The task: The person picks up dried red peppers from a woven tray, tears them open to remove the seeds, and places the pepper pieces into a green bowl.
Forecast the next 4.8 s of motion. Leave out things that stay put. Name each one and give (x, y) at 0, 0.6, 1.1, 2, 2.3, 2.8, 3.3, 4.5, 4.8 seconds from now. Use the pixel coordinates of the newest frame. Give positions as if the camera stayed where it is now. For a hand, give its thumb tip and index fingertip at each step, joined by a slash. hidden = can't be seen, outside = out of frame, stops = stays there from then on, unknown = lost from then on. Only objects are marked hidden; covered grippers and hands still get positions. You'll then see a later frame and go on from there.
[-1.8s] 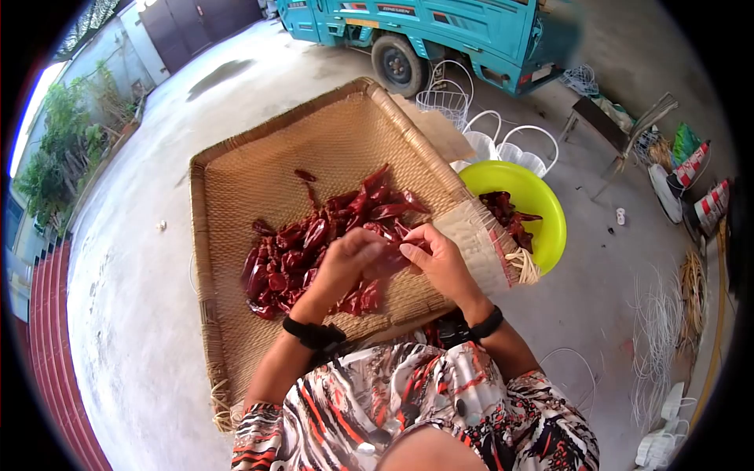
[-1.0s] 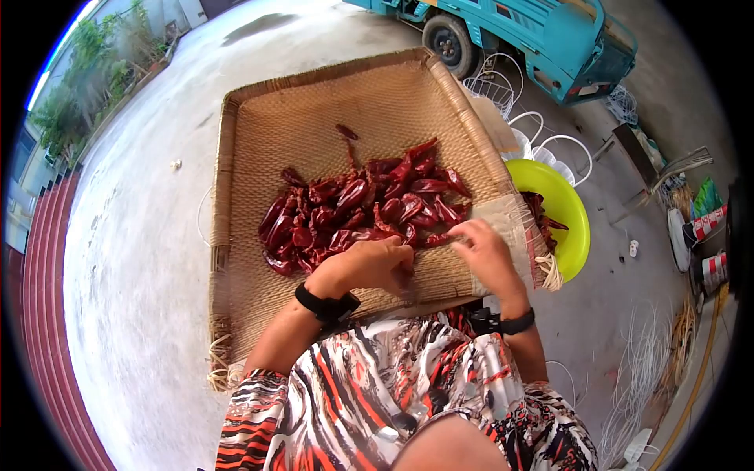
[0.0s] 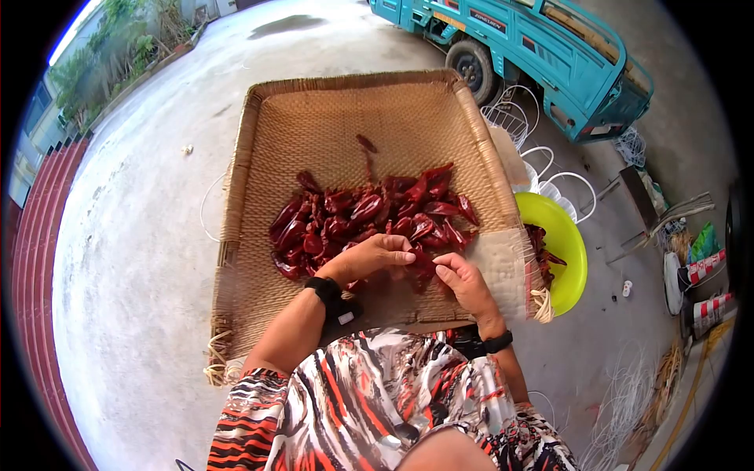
dried red pepper: (422, 266) (552, 240) hidden hidden hidden hidden hidden hidden hidden
dried red pepper: (454, 234) (454, 234) (453, 237) (423, 251) (466, 230) hidden hidden hidden hidden
dried red pepper: (467, 208) (467, 208) (467, 208) (467, 208) (467, 208) (467, 208) hidden (455, 228) (453, 224)
left hand: (414, 257)/(412, 258) (408, 244)/(416, 245) (409, 246)/(417, 243) (410, 242)/(410, 248) (406, 237)/(413, 240) (404, 238)/(412, 241) (404, 234)/(411, 231) (400, 236)/(407, 238) (401, 236)/(407, 239)
right hand: (437, 270)/(432, 265) (526, 241)/(516, 234) (457, 242)/(460, 237) (432, 249)/(425, 242) (480, 227)/(475, 221) (485, 217)/(488, 211) (441, 227)/(443, 211) (460, 233)/(459, 223) (458, 222)/(462, 222)

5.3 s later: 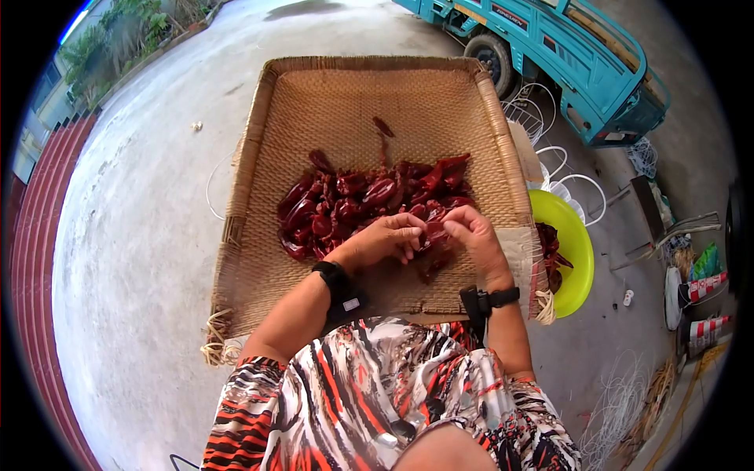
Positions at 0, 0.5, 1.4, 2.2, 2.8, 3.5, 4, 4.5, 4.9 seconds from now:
dried red pepper: (457, 203) (457, 203) (427, 225) hidden hidden hidden hidden hidden hidden
dried red pepper: hidden hidden (449, 181) (449, 181) (430, 205) (545, 225) hidden hidden hidden
pointed dried red pepper: (445, 167) (445, 167) (445, 167) (445, 167) (445, 167) (445, 167) (441, 170) (427, 208) (478, 212)
left hand: (419, 230)/(424, 232) (413, 226)/(422, 226) (413, 220)/(416, 230) (413, 225)/(422, 227) (412, 215)/(416, 225) (414, 223)/(422, 227) (413, 224)/(421, 225) (412, 215)/(418, 221) (413, 224)/(420, 226)
right hand: (447, 225)/(447, 223) (563, 215)/(536, 198) (446, 233)/(437, 215) (482, 188)/(479, 176) (439, 210)/(442, 195) (550, 227)/(556, 217) (454, 174)/(453, 153) (437, 213)/(441, 201) (488, 218)/(485, 207)

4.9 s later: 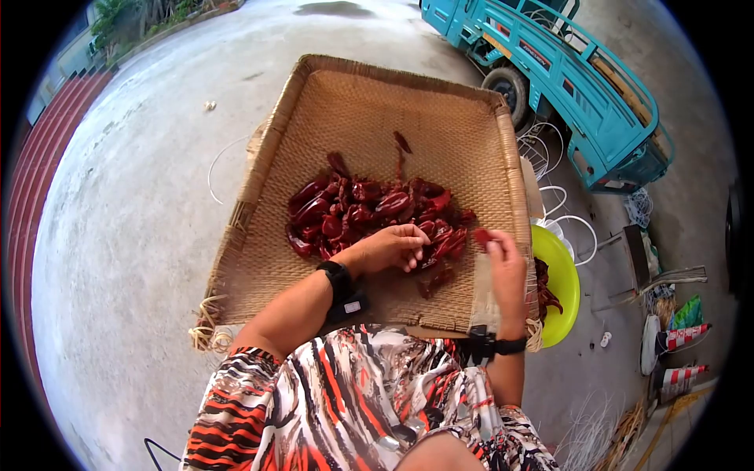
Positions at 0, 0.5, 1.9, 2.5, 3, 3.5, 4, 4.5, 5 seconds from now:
dried red pepper: (441, 201) (451, 205) (549, 254) hidden hidden hidden hidden hidden hidden
long dried red pepper: hidden hidden (451, 244) (445, 243) (430, 228) (447, 231) (546, 264) hidden hidden
left hand: (422, 240)/(427, 243) (422, 239)/(426, 242) (419, 233)/(426, 236) (420, 235)/(427, 236) (424, 234)/(431, 233) (426, 236)/(427, 250) (411, 217)/(424, 240) (428, 236)/(427, 242) (425, 241)/(423, 248)
right hand: (493, 244)/(492, 234) (462, 221)/(464, 203) (556, 256)/(565, 250) (453, 220)/(450, 211) (437, 236)/(442, 222) (451, 228)/(447, 227) (558, 264)/(572, 262) (444, 273)/(445, 265) (444, 267)/(440, 261)

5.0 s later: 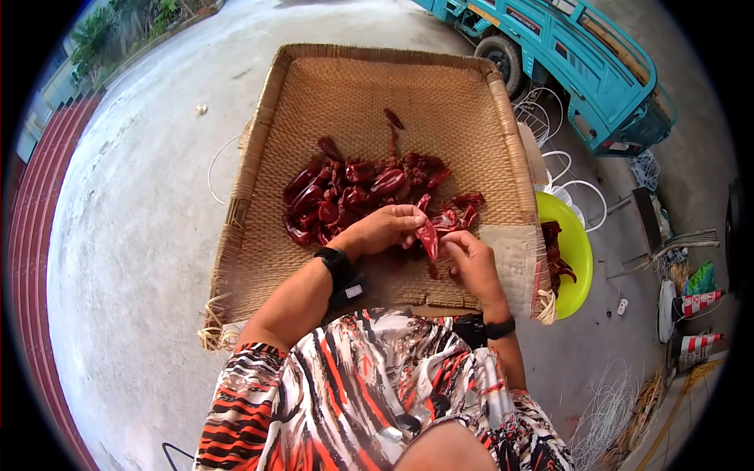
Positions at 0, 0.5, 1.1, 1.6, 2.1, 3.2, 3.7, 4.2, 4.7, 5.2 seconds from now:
dried red pepper: (428, 238) (432, 239) (564, 255) hidden hidden hidden hidden hidden hidden hidden
dried red pepper: (444, 220) (444, 220) (444, 220) (449, 222) (543, 219) hidden hidden hidden hidden hidden
dried red pepper: hidden hidden hidden hidden (450, 224) (439, 226) (548, 228) hidden hidden hidden
small dried red pepper piece: hidden hidden (457, 264) (457, 264) (457, 264) (457, 264) (457, 264) (456, 248) (438, 238) (539, 227)
left hand: (424, 218)/(423, 224) (424, 216)/(424, 224) (417, 205)/(425, 217) (424, 216)/(430, 208) (423, 218)/(430, 212) (423, 220)/(432, 213) (421, 217)/(431, 213) (424, 222)/(432, 215) (427, 226)/(431, 235) (423, 218)/(429, 221)
right hand: (446, 243)/(442, 237) (444, 254)/(441, 243) (471, 225)/(471, 217) (461, 226)/(466, 219) (554, 225)/(557, 223) (455, 232)/(461, 226) (539, 237)/(545, 228) (465, 254)/(469, 246) (451, 243)/(453, 235) (535, 225)/(542, 218)

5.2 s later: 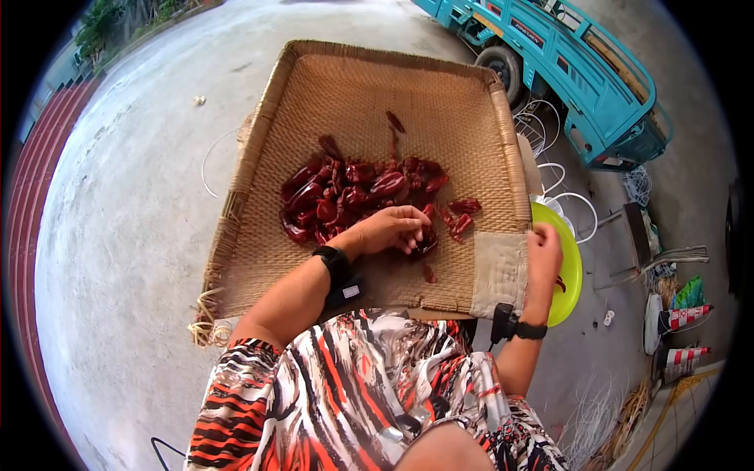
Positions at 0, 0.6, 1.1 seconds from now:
short dried red pepper: (465, 206) (465, 205) (439, 224)
right hand: (530, 234)/(536, 227) (460, 211)/(464, 198) (445, 220)/(450, 219)

